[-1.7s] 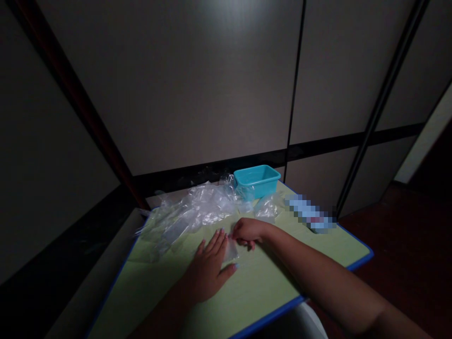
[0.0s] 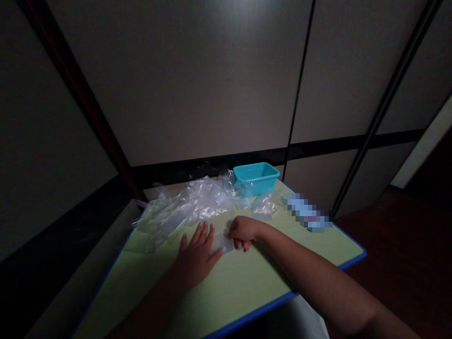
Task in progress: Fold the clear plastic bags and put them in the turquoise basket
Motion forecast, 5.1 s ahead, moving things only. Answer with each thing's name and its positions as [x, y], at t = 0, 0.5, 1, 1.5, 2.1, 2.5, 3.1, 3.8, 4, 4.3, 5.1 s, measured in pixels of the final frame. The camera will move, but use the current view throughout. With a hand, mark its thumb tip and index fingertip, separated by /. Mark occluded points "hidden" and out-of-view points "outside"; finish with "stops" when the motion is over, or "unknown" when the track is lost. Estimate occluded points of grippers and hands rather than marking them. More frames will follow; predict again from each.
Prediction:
small folded clear plastic bag: [224, 243] [225, 243] [222, 243] [221, 239] [218, 238] [221, 242] [224, 238] [229, 243] [230, 243] [233, 245] [219, 239]
left hand: [221, 250]/[215, 228] [225, 254]/[222, 230] [222, 252]/[214, 232] [223, 253]/[214, 231] [230, 256]/[221, 232] [228, 254]/[227, 242] [224, 252]/[227, 235] unknown
right hand: [231, 240]/[234, 245] [232, 239]/[234, 246] [233, 240]/[234, 246] [228, 234]/[229, 237] [215, 229]/[223, 237] [214, 230]/[220, 239] [230, 244]/[233, 236] [233, 251]/[220, 234] [234, 253]/[224, 243] [232, 249]/[228, 243] [227, 244]/[227, 244]

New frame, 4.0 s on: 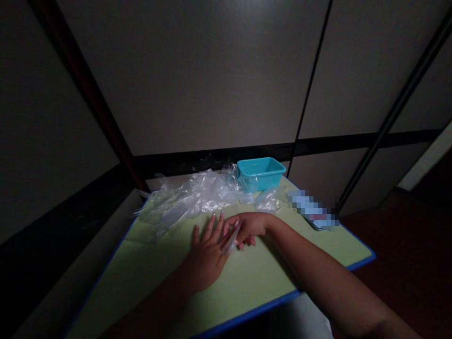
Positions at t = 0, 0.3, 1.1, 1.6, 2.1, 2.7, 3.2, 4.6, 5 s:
small folded clear plastic bag: [232, 237] [236, 240] [221, 233] [221, 236] [222, 237] stops
left hand: [226, 248]/[237, 228] [232, 253]/[237, 226] [213, 226]/[213, 230] [212, 228]/[209, 235] [220, 233]/[215, 240] [221, 233]/[214, 248] [216, 233]/[207, 244] [219, 237]/[221, 235] [225, 245]/[219, 235]
right hand: [236, 248]/[226, 237] [234, 243]/[230, 237] [230, 238]/[230, 238] [226, 235]/[234, 237] [230, 244]/[231, 240] [233, 246]/[233, 243] [227, 241]/[234, 243] [231, 235]/[234, 240] [231, 231]/[229, 229]

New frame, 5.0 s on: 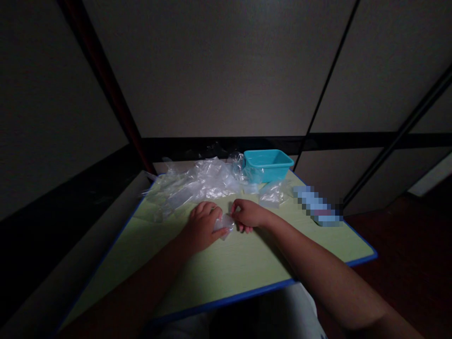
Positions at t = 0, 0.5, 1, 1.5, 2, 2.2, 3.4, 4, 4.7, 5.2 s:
left hand: [226, 230]/[221, 221] [230, 238]/[222, 219] [230, 241]/[221, 220] [223, 237]/[221, 221] [226, 244]/[223, 219] [224, 246]/[223, 220] [224, 232]/[224, 220] [223, 228]/[226, 215] [222, 232]/[225, 214] [218, 225]/[226, 213]
right hand: [233, 218]/[231, 216] [227, 202]/[230, 204] [228, 203]/[229, 210] [226, 206]/[227, 215] [226, 216]/[224, 222] [224, 222]/[228, 229] [234, 234]/[219, 228] [230, 214]/[226, 221] [234, 214]/[234, 222] [238, 203]/[238, 208]

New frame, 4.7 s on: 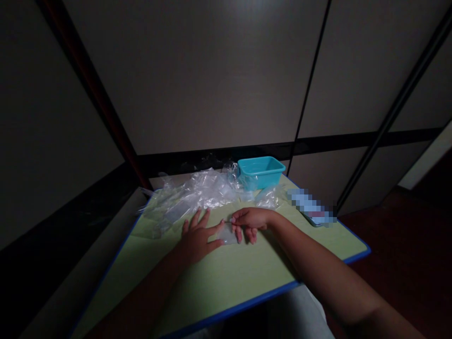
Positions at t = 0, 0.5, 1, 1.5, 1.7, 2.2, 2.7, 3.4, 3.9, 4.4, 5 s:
left hand: [222, 243]/[223, 224] [217, 236]/[225, 223] [220, 240]/[222, 221] [227, 245]/[231, 225] [230, 246]/[234, 226] [226, 237]/[226, 218] [231, 237]/[234, 217] [224, 236]/[223, 216] [233, 253]/[233, 225] [231, 266]/[239, 236] [233, 274]/[243, 245]
right hand: [232, 224]/[233, 231] [235, 212]/[236, 216] [239, 230]/[236, 236] [237, 237]/[233, 243] [238, 237]/[234, 244] [237, 240]/[234, 244] [239, 238]/[235, 244] [239, 238]/[235, 244] [238, 236]/[236, 243] [238, 230]/[243, 239] [236, 226]/[234, 215]

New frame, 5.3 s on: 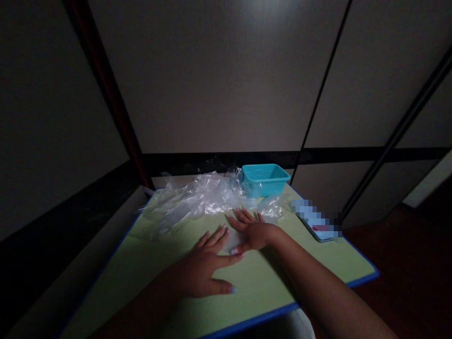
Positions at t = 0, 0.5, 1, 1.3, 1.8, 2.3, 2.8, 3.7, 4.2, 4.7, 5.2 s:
small folded clear plastic bag: [234, 241] [234, 242] [233, 243] [233, 241] [233, 240] [222, 240] [219, 244] [232, 245] stops
left hand: [232, 294]/[242, 255] [232, 293]/[241, 253] [232, 294]/[241, 252] [232, 296]/[240, 253] [227, 253]/[225, 222] [208, 220]/[203, 204] [210, 222]/[209, 204] [196, 207]/[198, 212] [200, 211]/[198, 217] [202, 213]/[199, 219] [158, 200]/[169, 213]
right hand: [236, 255]/[229, 215] [238, 232]/[238, 205] [227, 239]/[228, 207] [229, 228]/[233, 203] [230, 219]/[235, 200] [215, 237]/[212, 215] [208, 252]/[203, 230] [225, 216]/[234, 227] [249, 195]/[251, 208] [220, 223]/[231, 234] [262, 187]/[268, 199]

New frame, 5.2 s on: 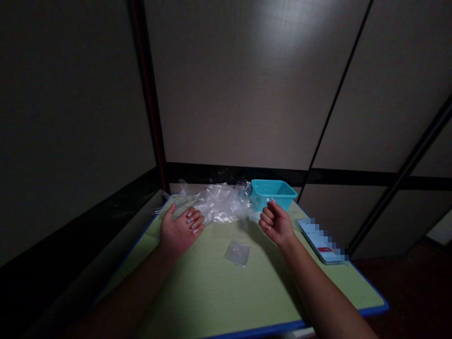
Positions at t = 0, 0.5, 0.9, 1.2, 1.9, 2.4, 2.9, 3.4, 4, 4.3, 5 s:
left hand: [178, 203]/[186, 215] [181, 205]/[186, 220] [181, 206]/[186, 221] [180, 206]/[185, 222] [173, 208]/[186, 220] [171, 208]/[186, 219] [169, 208]/[184, 218] [172, 207]/[186, 217] [176, 207]/[187, 218] [180, 207]/[192, 217] [181, 207]/[194, 218]
right hand: [270, 201]/[274, 213] [234, 235]/[246, 239] [233, 238]/[243, 241] [233, 234]/[243, 240] [243, 226]/[247, 240] [243, 227]/[247, 241] [275, 202]/[271, 220] [275, 201]/[272, 220] [274, 201]/[270, 221] [269, 203]/[267, 222] [267, 205]/[263, 221]

